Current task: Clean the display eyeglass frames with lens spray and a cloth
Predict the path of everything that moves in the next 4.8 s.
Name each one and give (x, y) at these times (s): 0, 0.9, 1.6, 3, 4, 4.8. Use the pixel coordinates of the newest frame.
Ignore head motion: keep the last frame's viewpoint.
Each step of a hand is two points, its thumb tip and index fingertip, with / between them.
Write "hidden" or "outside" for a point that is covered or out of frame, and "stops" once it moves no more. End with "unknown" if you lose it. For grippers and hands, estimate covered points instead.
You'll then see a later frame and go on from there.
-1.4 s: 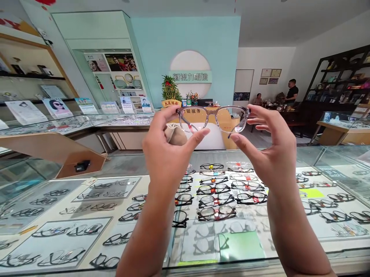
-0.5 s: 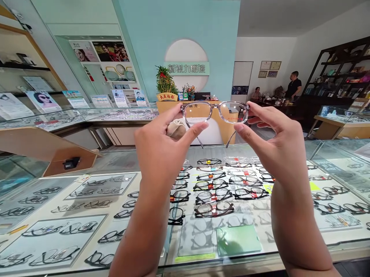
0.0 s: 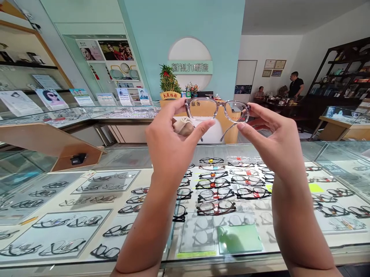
clear gray-framed eyeglasses: (219, 110) (215, 111) (218, 104) (229, 108) stops
beige cleaning cloth: (183, 127) (181, 128) (182, 123) (190, 130) (195, 126) (194, 131)
left hand: (212, 122)/(189, 101) (215, 122)/(189, 95) (212, 115)/(190, 93) (222, 124)/(192, 91) (227, 131)/(199, 93) (218, 114)/(196, 105)
right hand: (239, 126)/(242, 103) (232, 127)/(234, 110) (235, 122)/(250, 86) (271, 102)/(265, 102) (273, 101)/(264, 100) (273, 103)/(257, 103)

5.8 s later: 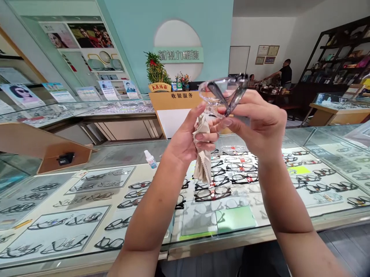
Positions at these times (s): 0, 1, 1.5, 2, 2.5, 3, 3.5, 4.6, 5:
clear gray-framed eyeglasses: (224, 92) (249, 190) (245, 191) stops
black-framed eyeglasses: (245, 178) (245, 178) (245, 178) (243, 178) (215, 136) (200, 119) (206, 116) (219, 113) (226, 105)
beige cleaning cloth: (202, 146) (192, 130) (193, 131) (191, 138) (175, 126) (185, 126) (190, 122) (170, 111) (188, 119)
left hand: (207, 95)/(221, 113) (217, 117)/(203, 136) (219, 120)/(203, 136) (216, 137)/(205, 144) (198, 121)/(190, 132) (201, 124)/(202, 124) (211, 120)/(208, 118) (181, 108)/(181, 102) (199, 117)/(198, 114)
right hand: (219, 121)/(218, 117) (255, 194)/(252, 192) (251, 192)/(248, 191) (250, 175)/(247, 175) (227, 135)/(222, 132) (219, 129)/(205, 127) (214, 118)/(217, 118) (221, 115)/(226, 120) (228, 107)/(233, 112)

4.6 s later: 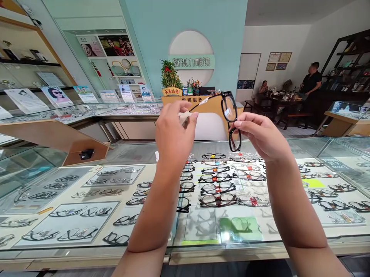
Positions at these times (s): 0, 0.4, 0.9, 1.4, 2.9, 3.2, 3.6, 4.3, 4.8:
black-framed eyeglasses: (231, 122) (238, 115) (241, 114) (244, 113) (251, 112) (240, 137) (231, 146) (219, 154) (213, 161)
beige cleaning cloth: (184, 117) (200, 126) (212, 136) hidden hidden (166, 160) (198, 169) (198, 184) hidden
small white spray bottle: (157, 157) (157, 157) (157, 157) (157, 157) (156, 155) (155, 144) (195, 148) (197, 162) (201, 161)
left hand: (195, 115)/(194, 109) (210, 124)/(210, 121) (217, 136)/(226, 130) (231, 135)/(231, 136) (167, 154)/(160, 156) (164, 141)/(163, 141) (205, 148)/(197, 143) (188, 143)/(201, 162) (202, 152)/(201, 164)
right hand: (233, 123)/(237, 128) (240, 116)/(245, 121) (244, 116)/(247, 121) (250, 112)/(253, 118) (253, 109)/(253, 114) (242, 135)/(238, 138) (231, 146)/(234, 150) (219, 156)/(222, 158) (213, 162)/(216, 164)

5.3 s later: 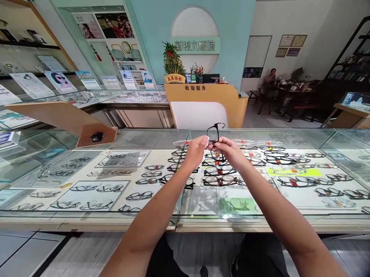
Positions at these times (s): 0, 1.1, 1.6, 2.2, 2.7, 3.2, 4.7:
black-framed eyeglasses: (215, 143) (225, 135) (225, 135) (226, 135) (229, 132) (228, 132) (220, 137)
beige cleaning cloth: hidden (165, 146) (152, 163) (151, 163) (151, 135) (209, 149) (215, 157)
small white spray bottle: (206, 142) (162, 121) (161, 142) stops
left hand: (207, 135)/(205, 149) (167, 124)/(163, 122) (166, 145)/(161, 144) (163, 150)/(158, 144) (152, 130)/(141, 122) (212, 140)/(208, 137) (225, 153)/(222, 150)
right hand: (215, 143)/(217, 146) (228, 133)/(228, 137) (227, 134)/(227, 138) (227, 134)/(229, 138) (232, 130)/(232, 135) (230, 132)/(229, 135) (220, 138)/(221, 141)

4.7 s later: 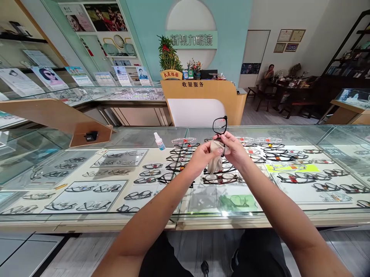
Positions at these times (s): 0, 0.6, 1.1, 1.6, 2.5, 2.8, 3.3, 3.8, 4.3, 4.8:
black-framed eyeglasses: (220, 135) (219, 135) (218, 136) (218, 137) (216, 137) (219, 135) (217, 136) (210, 144) (209, 146) (210, 147)
beige cleaning cloth: (215, 155) (216, 155) (214, 153) (213, 156) (210, 157) (213, 154) (210, 154) (197, 148) (199, 147) (204, 150)
left hand: (226, 151)/(222, 147) (227, 149)/(223, 148) (225, 149)/(221, 145) (214, 141)/(212, 152) (211, 139)/(214, 146) (222, 149)/(221, 143) (207, 136)/(210, 147) (192, 126)/(198, 134) (203, 135)/(202, 141) (215, 145)/(207, 143)
right hand: (221, 135)/(221, 139) (222, 135)/(220, 136) (220, 137)/(219, 139) (220, 138)/(221, 141) (217, 140)/(219, 142) (221, 136)/(221, 139) (217, 139)/(217, 138) (212, 146)/(214, 147) (207, 148)/(211, 151) (211, 148)/(212, 151)

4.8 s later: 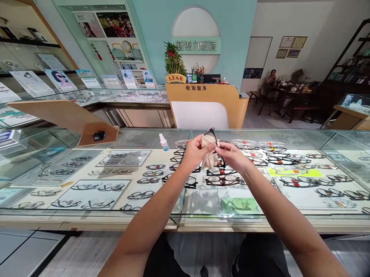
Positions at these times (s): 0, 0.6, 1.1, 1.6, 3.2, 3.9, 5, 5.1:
black-framed eyeglasses: (214, 148) (216, 148) (214, 152) (215, 149) hidden (213, 153) (223, 145) (222, 147)
beige cleaning cloth: (208, 151) (210, 152) (206, 156) (208, 153) (204, 156) (205, 157) (195, 139) (199, 140)
left hand: (219, 146)/(211, 145) (212, 139)/(211, 143) (209, 135)/(206, 146) (220, 147)/(211, 143) (215, 141)/(207, 146) (215, 141)/(208, 146) (203, 136)/(201, 131) (213, 146)/(206, 128)

